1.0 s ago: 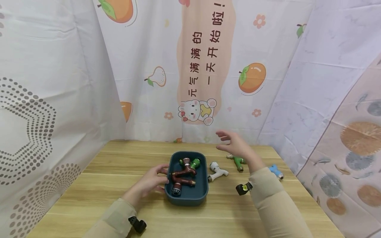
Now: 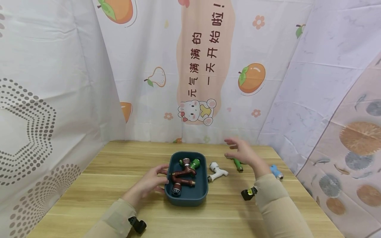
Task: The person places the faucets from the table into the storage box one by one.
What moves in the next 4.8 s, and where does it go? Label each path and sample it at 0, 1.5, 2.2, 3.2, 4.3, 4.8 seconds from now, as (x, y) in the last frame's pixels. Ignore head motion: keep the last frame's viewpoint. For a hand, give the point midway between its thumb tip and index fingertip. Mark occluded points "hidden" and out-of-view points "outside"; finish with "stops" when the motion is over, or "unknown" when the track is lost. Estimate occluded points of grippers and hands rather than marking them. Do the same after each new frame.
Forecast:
right hand: (224, 148) (222, 163) (222, 168) (220, 172) (221, 174) (222, 175)

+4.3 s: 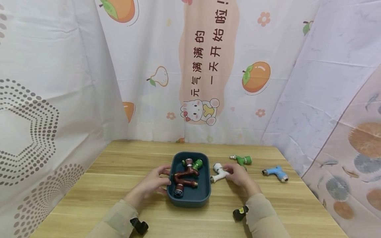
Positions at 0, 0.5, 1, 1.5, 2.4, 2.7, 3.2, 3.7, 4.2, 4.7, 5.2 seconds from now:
white faucet: (221, 173) (221, 174) (221, 174) (222, 173) (225, 163) (226, 161) (228, 157) (226, 159) (223, 159) (220, 157) (216, 156)
right hand: (224, 175) (225, 176) (226, 177) (227, 175) (230, 166) (231, 164) (233, 161) (230, 162) (226, 162) (224, 159) (221, 158)

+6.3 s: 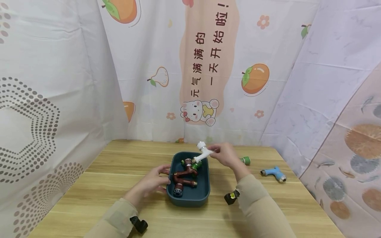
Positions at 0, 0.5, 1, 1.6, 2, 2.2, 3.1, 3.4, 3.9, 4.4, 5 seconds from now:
white faucet: (204, 152) (199, 152) (192, 153) (189, 152) (188, 155) (187, 156) (181, 166) stops
right hand: (208, 153) (203, 153) (197, 153) (193, 152) (191, 155) (190, 156) (187, 155) (187, 155) (188, 151) (193, 146) (203, 140)

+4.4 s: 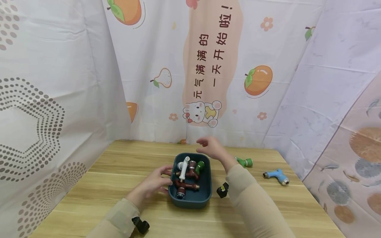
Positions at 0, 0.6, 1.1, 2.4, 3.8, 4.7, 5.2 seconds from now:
right hand: (195, 147) (205, 142) (216, 138) (239, 145) (244, 159) (247, 163) (245, 164)

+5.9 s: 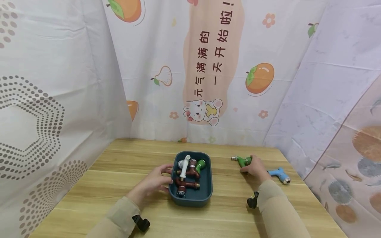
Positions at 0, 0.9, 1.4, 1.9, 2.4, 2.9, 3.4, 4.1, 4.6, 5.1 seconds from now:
green faucet: (243, 161) (243, 155) (243, 150) (244, 147) (244, 147) (242, 146) (238, 145) (231, 145) (226, 144) (220, 145)
right hand: (246, 163) (247, 158) (248, 154) (249, 151) (249, 151) (246, 150) (243, 149) (236, 148) (230, 148) (226, 149)

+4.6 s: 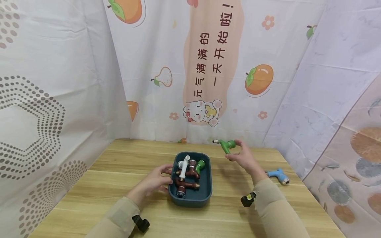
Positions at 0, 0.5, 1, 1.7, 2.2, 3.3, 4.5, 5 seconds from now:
green faucet: (226, 145) (220, 146) (214, 148) (205, 154) (200, 158) (191, 170) (188, 184) (188, 184)
right hand: (230, 148) (225, 149) (219, 152) (209, 156) (204, 159) (194, 171) (192, 170) (196, 167)

